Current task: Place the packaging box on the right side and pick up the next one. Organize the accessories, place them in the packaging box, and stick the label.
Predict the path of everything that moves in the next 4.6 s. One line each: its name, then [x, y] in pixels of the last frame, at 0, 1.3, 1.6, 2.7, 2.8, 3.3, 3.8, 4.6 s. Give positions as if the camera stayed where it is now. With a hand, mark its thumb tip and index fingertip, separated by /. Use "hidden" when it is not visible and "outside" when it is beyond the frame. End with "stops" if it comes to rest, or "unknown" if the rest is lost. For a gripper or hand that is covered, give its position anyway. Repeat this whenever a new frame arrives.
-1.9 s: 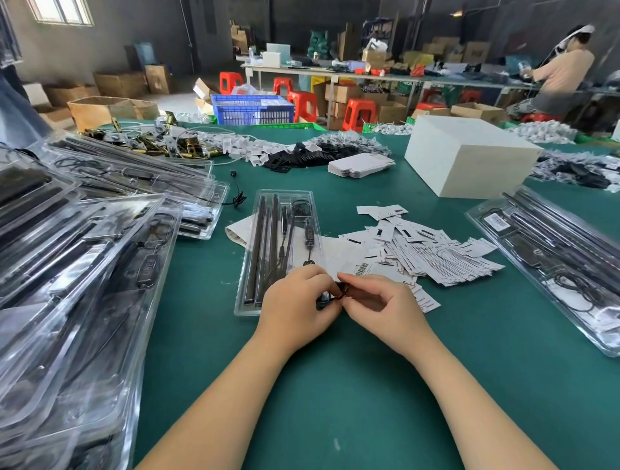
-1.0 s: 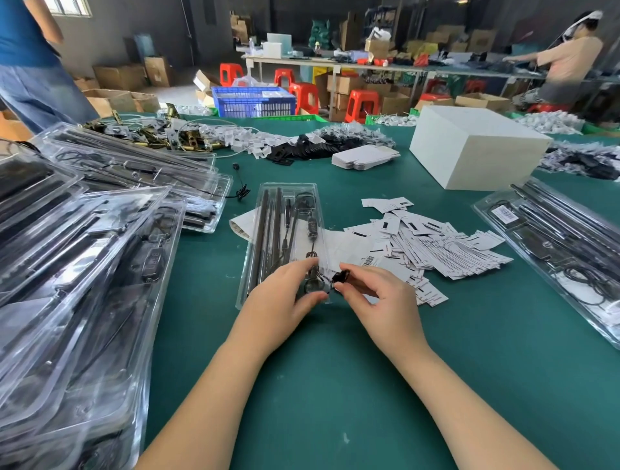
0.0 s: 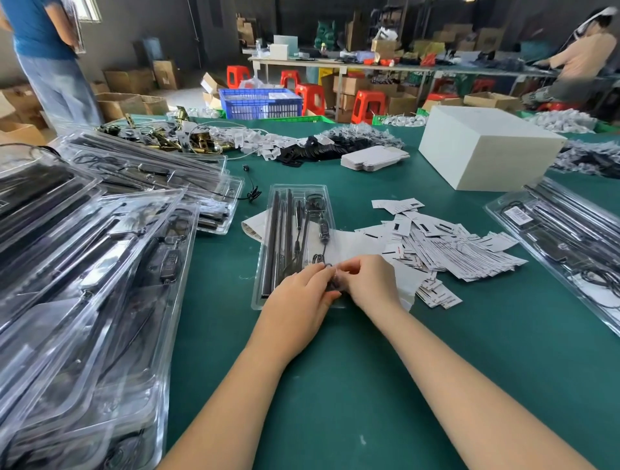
clear blister package with black lamp parts: [297, 246] [310, 247] [310, 246] [312, 239] [316, 236] [317, 232] stops
black cable with inline controller: [324, 233] [337, 236] [341, 236] [340, 232] [344, 230] stops
left hand: [332, 291]/[333, 272] [357, 310]/[340, 285] [345, 307]/[334, 283] [339, 292]/[329, 270] [338, 288]/[330, 268] [338, 283]/[329, 265] [337, 282]/[328, 265] [339, 280]/[326, 261]
right hand: [332, 271]/[332, 271] [428, 267]/[427, 262] [414, 287]/[431, 273] [428, 253]/[432, 244] [435, 259]/[440, 260] [441, 253]/[443, 253] [452, 250]/[449, 241] [400, 211]/[394, 225]

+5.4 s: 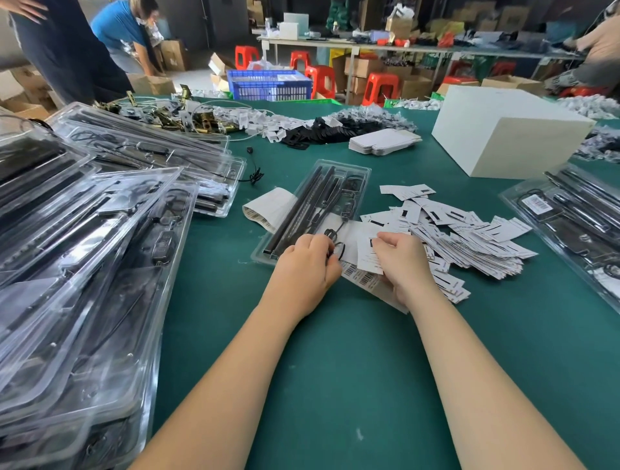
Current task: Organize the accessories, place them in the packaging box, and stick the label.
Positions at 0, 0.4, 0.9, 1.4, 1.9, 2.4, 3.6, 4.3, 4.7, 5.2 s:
white printed instruction card: [369, 248] [373, 258] [365, 267] [350, 253] [365, 255] [351, 257] [336, 241] [332, 235] [332, 231] [337, 235]
left hand: [332, 253]/[327, 247] [329, 249]/[326, 247] [329, 249]/[325, 244] [331, 251]/[323, 240] [330, 249]/[322, 237] [330, 248]/[323, 235] [332, 250]/[323, 233] [335, 256]/[325, 235] [339, 267]/[334, 249] [348, 275]/[341, 254]
right hand: [375, 240]/[374, 233] [370, 242]/[361, 235] [358, 247]/[354, 237] [355, 235]/[350, 225] [359, 246]/[350, 238] [353, 247]/[343, 233] [349, 247]/[352, 223] [341, 236]/[355, 221] [339, 245]/[348, 216] [355, 226]/[355, 200]

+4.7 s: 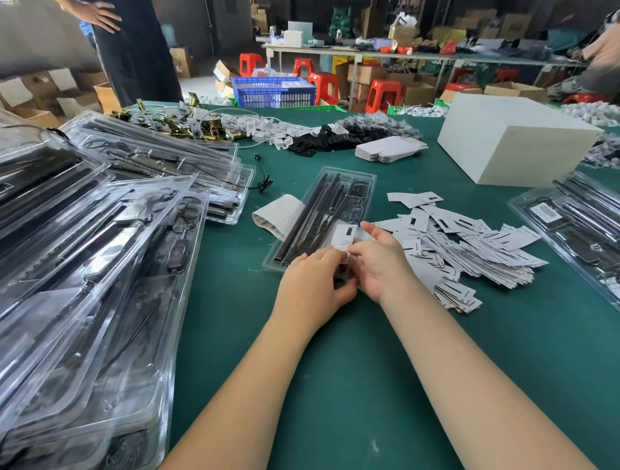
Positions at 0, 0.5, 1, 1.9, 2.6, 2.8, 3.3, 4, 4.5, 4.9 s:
clear blister package with black lamp parts: [327, 219] [330, 220] [321, 224] [329, 213] [360, 162] [367, 157] [366, 172] [384, 151] [366, 175] [353, 215]
white printed instruction card: [342, 239] [347, 243] [345, 241] [353, 228] [361, 217] [359, 219] [364, 218] [364, 217] [361, 223] [359, 236]
black cable with inline controller: [355, 213] [357, 213] [349, 214] [352, 203] [398, 177] [402, 176] [402, 182] [412, 174] [401, 188] [375, 209]
left hand: [350, 275]/[344, 257] [359, 283]/[351, 263] [370, 284]/[349, 240] [325, 240]/[335, 273] [321, 251]/[329, 244] [317, 252]/[325, 248] [314, 239]/[329, 239] [329, 255]/[332, 247] [329, 256]/[327, 252] [361, 273]/[333, 228]
right hand: [349, 254]/[358, 224] [365, 235]/[365, 208] [353, 249]/[358, 264] [353, 239]/[368, 241] [342, 241]/[349, 230] [339, 244]/[352, 231] [346, 238]/[359, 228] [342, 241]/[359, 227] [342, 244]/[357, 233] [354, 248]/[352, 246]

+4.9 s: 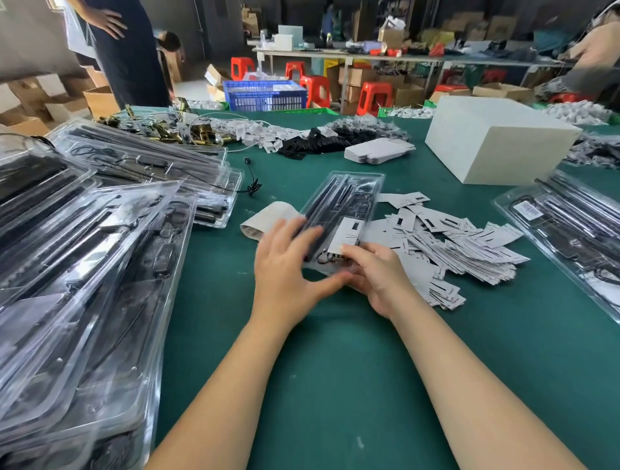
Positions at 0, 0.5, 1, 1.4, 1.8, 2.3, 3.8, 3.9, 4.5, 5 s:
clear blister package with black lamp parts: [339, 216] [334, 226] [334, 232] [335, 230] [332, 231] [331, 231] [338, 223] [344, 227] [352, 219] [353, 226]
white printed instruction card: [346, 236] [348, 249] [349, 252] [345, 249] [346, 249] [347, 248] [354, 249] [358, 250] [365, 245] [363, 246]
black cable with inline controller: [360, 209] [358, 219] [360, 223] [361, 222] [359, 223] [357, 221] [368, 214] [373, 216] [382, 208] [383, 215]
left hand: [347, 273]/[319, 229] [342, 288]/[342, 261] [335, 270]/[327, 276] [329, 266]/[325, 274] [330, 266]/[326, 275] [337, 272]/[331, 276] [364, 292]/[363, 263] [365, 294]/[365, 264] [370, 293]/[371, 259] [352, 270]/[364, 252]
right hand: [341, 248]/[339, 246] [359, 259]/[348, 266] [366, 285]/[367, 266] [321, 282]/[354, 266] [325, 273]/[350, 266] [336, 269]/[348, 263] [368, 236]/[365, 240] [373, 236]/[368, 244] [383, 237]/[369, 235] [376, 239]/[364, 245]

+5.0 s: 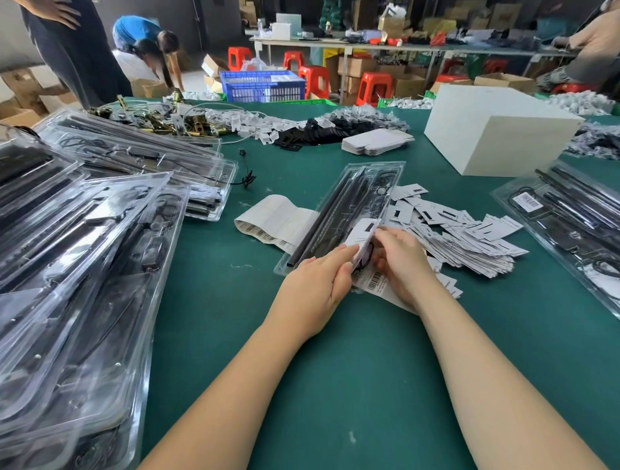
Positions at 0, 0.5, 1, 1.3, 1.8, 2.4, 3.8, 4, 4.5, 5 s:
clear blister package with black lamp parts: [349, 219] [347, 219] [345, 217] [346, 215] [349, 210] [362, 203] [375, 166] [375, 173] [370, 175] [366, 187]
white printed instruction card: [358, 239] [358, 240] [358, 237] [357, 236] [359, 240] [351, 229] [347, 224] [345, 227] [344, 225] [341, 231]
black cable with inline controller: [379, 207] [378, 207] [377, 203] [377, 201] [379, 204] [393, 207] [400, 192] [397, 195] [398, 197] [391, 205]
left hand: [346, 264]/[359, 245] [344, 264]/[358, 245] [343, 264]/[358, 244] [349, 270]/[360, 249] [364, 284]/[368, 261] [311, 248]/[315, 253] [305, 252]/[294, 246] [309, 253]/[304, 248] [301, 250]/[295, 249] [303, 254]/[315, 237]
right hand: [372, 232]/[360, 238] [373, 235]/[365, 239] [374, 226]/[367, 234] [375, 224]/[365, 232] [373, 226]/[377, 252] [371, 223]/[375, 225] [368, 220]/[377, 219] [366, 223]/[376, 221] [363, 224]/[374, 223] [361, 226]/[371, 228]

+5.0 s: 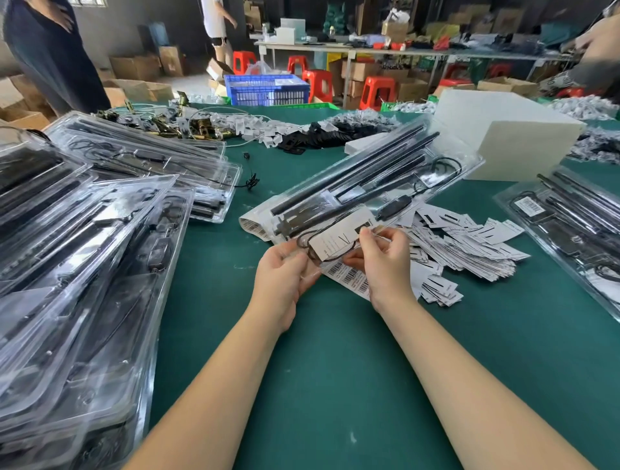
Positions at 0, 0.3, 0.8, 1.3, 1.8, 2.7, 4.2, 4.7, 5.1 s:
clear blister package with black lamp parts: [368, 190] [366, 186] [393, 207] [395, 214] [399, 213] [400, 207] [368, 207] [367, 200] [372, 210]
white printed instruction card: [343, 234] [338, 235] [354, 253] [354, 256] [352, 253] [346, 257] [354, 239] stops
black cable with inline controller: [392, 208] [390, 207] [404, 238] [405, 242] [412, 238] [412, 244] [399, 217] [399, 214] [403, 219]
left hand: [306, 256]/[317, 240] [298, 256]/[297, 246] [310, 263]/[307, 254] [310, 265]/[309, 255] [307, 265]/[310, 255] [291, 274]/[297, 249] [318, 265]/[322, 276] [315, 266]/[318, 272] [319, 262]/[323, 269]
right hand: [363, 229]/[373, 231] [361, 228]/[371, 226] [398, 222]/[399, 224] [395, 227]/[399, 230] [498, 203]/[483, 213] [520, 195]/[511, 200] [360, 228]/[374, 227] [358, 229]/[376, 230] [363, 228]/[382, 232]

